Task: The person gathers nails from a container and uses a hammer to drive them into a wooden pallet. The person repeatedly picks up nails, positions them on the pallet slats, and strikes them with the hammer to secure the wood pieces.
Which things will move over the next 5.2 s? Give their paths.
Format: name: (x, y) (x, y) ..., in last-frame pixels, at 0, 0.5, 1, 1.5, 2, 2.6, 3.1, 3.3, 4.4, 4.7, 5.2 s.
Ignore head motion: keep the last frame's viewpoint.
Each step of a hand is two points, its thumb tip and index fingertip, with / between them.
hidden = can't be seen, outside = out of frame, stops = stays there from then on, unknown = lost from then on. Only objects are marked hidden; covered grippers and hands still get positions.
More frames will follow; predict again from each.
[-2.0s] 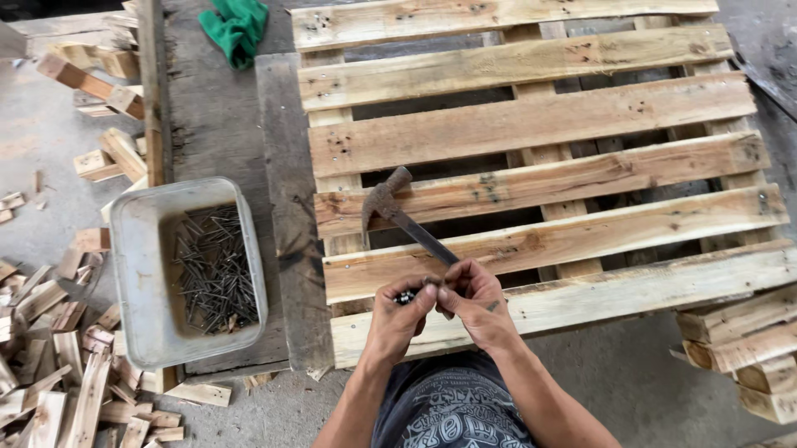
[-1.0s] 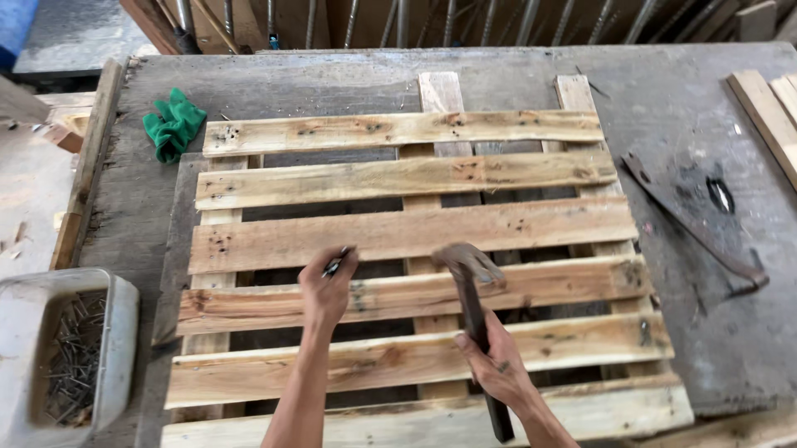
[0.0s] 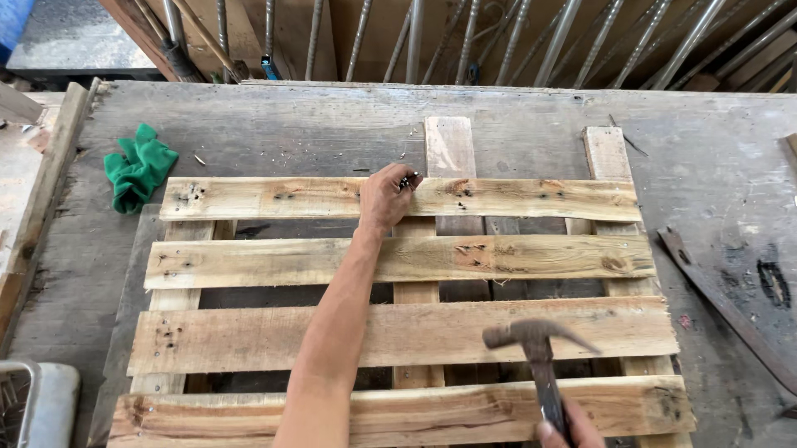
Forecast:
rusty claw hammer: (544, 377) (464, 206) (472, 205) (498, 205) (451, 207) (466, 218) (520, 221) (509, 224) (442, 220) (661, 226) (535, 170)
left hand: (420, 177)/(413, 179) (419, 182)/(417, 180) (420, 180)/(419, 178) (376, 149)/(378, 145) (367, 159)/(372, 154) (369, 153)/(373, 149) (409, 185)/(413, 182) (406, 183)/(408, 183) (368, 163)/(372, 152) stops
right hand: (537, 406)/(545, 389) (456, 224)/(462, 212) (464, 223)/(470, 212) (486, 228)/(489, 208) (448, 224)/(456, 209) (455, 228)/(465, 220) (497, 245)/(507, 239) (489, 247)/(499, 243) (420, 233)/(429, 224) (623, 237)/(619, 212) (514, 221)/(522, 220)

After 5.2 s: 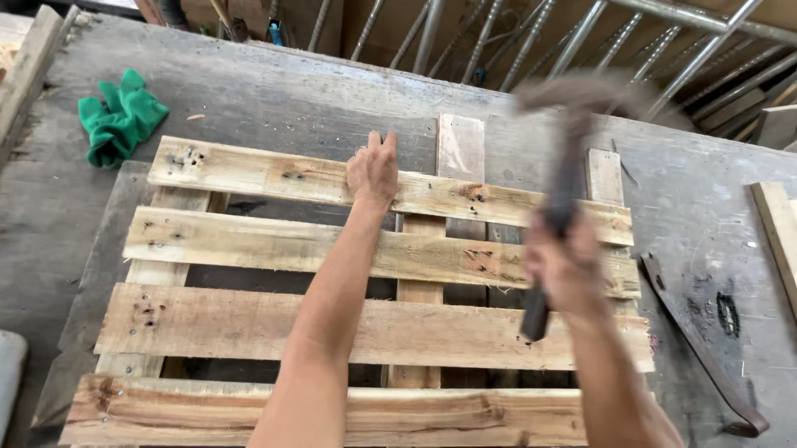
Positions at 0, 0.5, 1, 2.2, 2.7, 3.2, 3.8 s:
rusty claw hammer: (563, 187) (529, 208) (497, 230) (502, 265) (498, 260) (497, 253) (493, 252)
handful of dark nails: hidden hidden hidden (326, 209) (341, 367) (347, 392) (332, 395)
left hand: (383, 152)/(388, 140) (382, 157)/(388, 138) (382, 151)/(386, 146) (316, 183)/(330, 177) (338, 340)/(344, 335) (347, 360)/(352, 361) (330, 367)/(343, 369)
right hand: (536, 234)/(541, 234) (510, 241)/(512, 241) (479, 254)/(487, 258) (488, 283)/(504, 273) (483, 279)/(497, 279) (482, 274)/(498, 273) (481, 276)/(495, 271)

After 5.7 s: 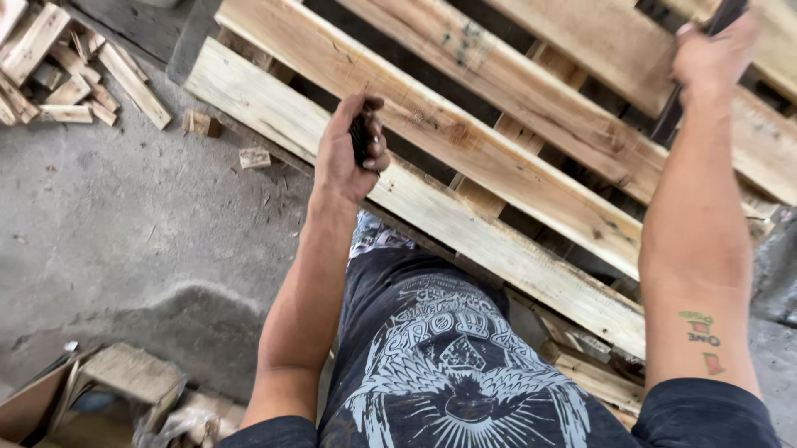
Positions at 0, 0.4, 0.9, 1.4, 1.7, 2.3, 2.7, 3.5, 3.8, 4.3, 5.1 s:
rusty claw hammer: (722, 22) (722, 13) outside outside (695, 4) outside outside (703, 10) (706, 19) (712, 20) outside
handful of dark nails: (361, 137) (408, 125) (436, 155) (485, 48) outside outside outside outside outside outside outside
left hand: (359, 96)/(376, 106) (409, 78)/(426, 89) (441, 112)/(452, 122) (508, 42)/(513, 49) outside outside outside outside outside outside outside
right hand: outside (678, 5)/outside (667, 10)/(724, 1) (675, 21)/(697, 28) (657, 33)/(678, 40) (645, 30)/(661, 29) (681, 20)/(693, 14) (669, 30)/(679, 36) (671, 39)/(681, 49) (682, 30)/(686, 40) (719, 18)/(717, 30)

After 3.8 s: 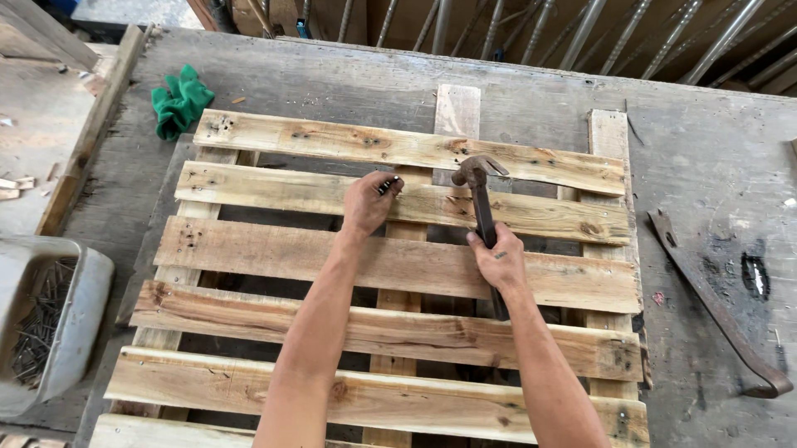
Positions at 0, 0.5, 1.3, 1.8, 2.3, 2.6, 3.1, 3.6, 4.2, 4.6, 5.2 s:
rusty claw hammer: (483, 215) (483, 221) (482, 214) (502, 288) (504, 284) (622, 229) (597, 204) (586, 176) (613, 232) (510, 208) (469, 257)
handful of dark nails: (386, 185) (402, 186) (406, 190) (299, 234) hidden hidden hidden hidden hidden hidden hidden
left hand: (402, 180)/(397, 178) (416, 184)/(412, 184) (413, 191)/(414, 183) (288, 213)/(306, 220) (329, 158)/(317, 171) (342, 154)/(332, 165) (349, 157)/(339, 163) (345, 159)/(340, 162) (346, 162)/(341, 163) (345, 156)/(341, 161) (334, 141)/(335, 150)
right hand: (470, 235)/(483, 235) (468, 234)/(478, 235) (468, 244)/(477, 244) (485, 299)/(486, 300) (485, 301)/(491, 305) (520, 243)/(528, 235) (520, 248)/(524, 222) (539, 237)/(539, 235) (594, 228)/(607, 225) (490, 242)/(496, 248) (450, 272)/(459, 276)

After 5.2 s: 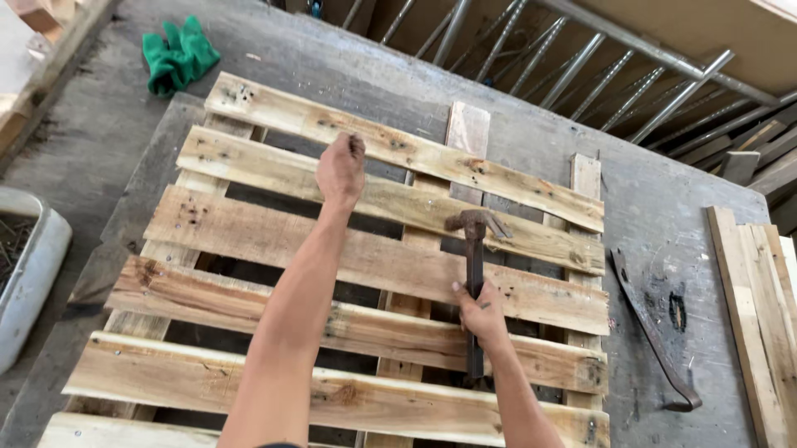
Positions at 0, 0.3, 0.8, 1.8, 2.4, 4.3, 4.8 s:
rusty claw hammer: (474, 271) (472, 273) (468, 277) (498, 232) (495, 233) (689, 239) (697, 247)
handful of dark nails: hidden (377, 176) (392, 174) (419, 229) (438, 248) hidden hidden
left hand: (357, 137)/(354, 145) (373, 154)/(390, 160) (401, 143)/(403, 149) (442, 233)/(437, 240) (446, 260)/(447, 257) (374, 163)/(381, 149) (377, 167)/(382, 149)
right hand: (455, 284)/(462, 288) (452, 285)/(459, 294) (449, 285)/(457, 295) (462, 250)/(476, 248) (469, 251)/(475, 257) (657, 218)/(656, 210) (621, 229)/(619, 224)

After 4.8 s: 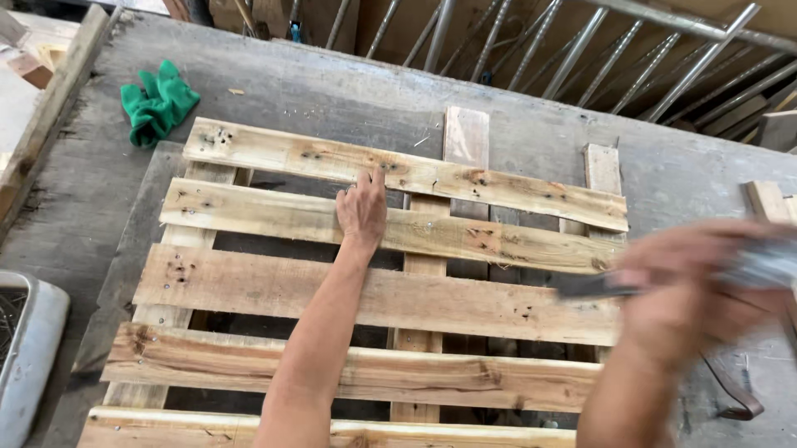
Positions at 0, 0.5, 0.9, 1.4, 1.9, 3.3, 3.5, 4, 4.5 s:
rusty claw hammer: (741, 268) (692, 206) (495, 207) (497, 223) (477, 225) (514, 368) (515, 371) (515, 377) (517, 380)
left hand: (372, 189)/(374, 170) (371, 191)/(374, 164) (373, 188)/(375, 165) (369, 186)/(373, 162) (372, 189)/(376, 161) (387, 243)/(395, 240) (384, 246)/(388, 244) (401, 247)/(396, 246) (397, 237)/(395, 236)
right hand: (644, 248)/(642, 242) (606, 239)/(600, 240) (473, 225)/(483, 233) (473, 235)/(478, 239) (455, 237)/(469, 233) (489, 388)/(496, 398) stops

